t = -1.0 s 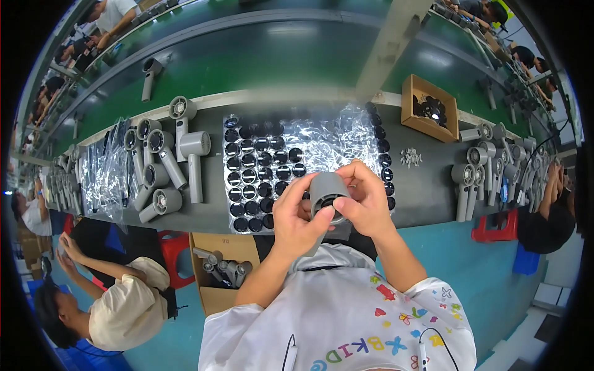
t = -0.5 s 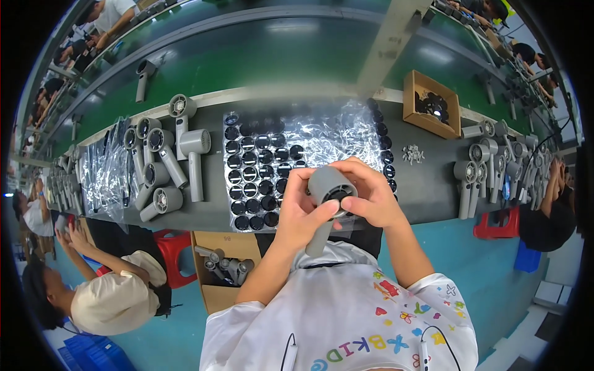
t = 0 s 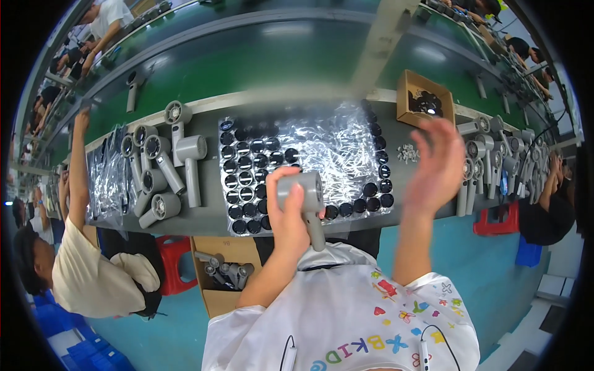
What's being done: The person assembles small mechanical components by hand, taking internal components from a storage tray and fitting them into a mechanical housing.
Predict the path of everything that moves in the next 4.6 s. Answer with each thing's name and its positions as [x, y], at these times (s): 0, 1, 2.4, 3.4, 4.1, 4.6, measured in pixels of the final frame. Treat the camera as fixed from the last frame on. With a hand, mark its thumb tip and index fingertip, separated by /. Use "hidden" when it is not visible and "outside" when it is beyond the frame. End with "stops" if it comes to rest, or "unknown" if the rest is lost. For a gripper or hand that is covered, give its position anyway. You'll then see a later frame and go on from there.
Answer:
gray handheld fan housing with dark center: [307, 201] [330, 208] [254, 150] [228, 62] stops
gray handheld fan housing with open head: [464, 183] [464, 183] [469, 178] [410, 164] [313, 192] [319, 198]
left hand: [315, 190]/[310, 174] [323, 181]/[328, 173] [279, 123]/[278, 112] [344, 162]/[327, 111] [306, 197]/[305, 166] [317, 194]/[317, 178]
right hand: [430, 140]/[409, 126] [393, 137]/[357, 136] [465, 194]/[475, 193] [392, 196]/[405, 177] [405, 163]/[408, 162] [397, 158]/[395, 152]

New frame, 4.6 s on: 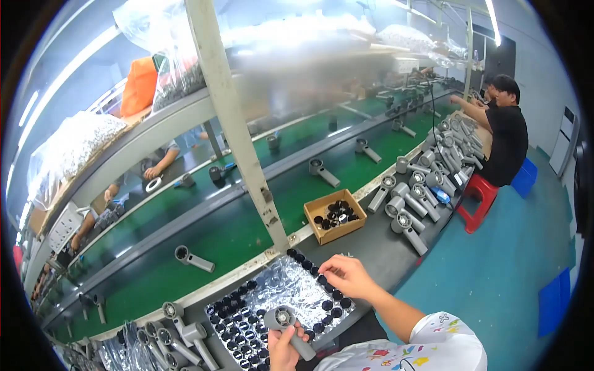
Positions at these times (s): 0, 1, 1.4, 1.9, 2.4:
gray handheld fan housing with open head: [289, 328] [295, 332] [303, 330] [309, 333] [298, 335]
left hand: [291, 327]/[287, 317] [296, 325]/[294, 312] [301, 324]/[298, 313] [307, 326]/[304, 315] [290, 328]/[296, 317]
right hand: [327, 273]/[324, 270] [296, 312]/[287, 308] [304, 310]/[295, 306] [308, 315]/[299, 311] [298, 318]/[291, 316]

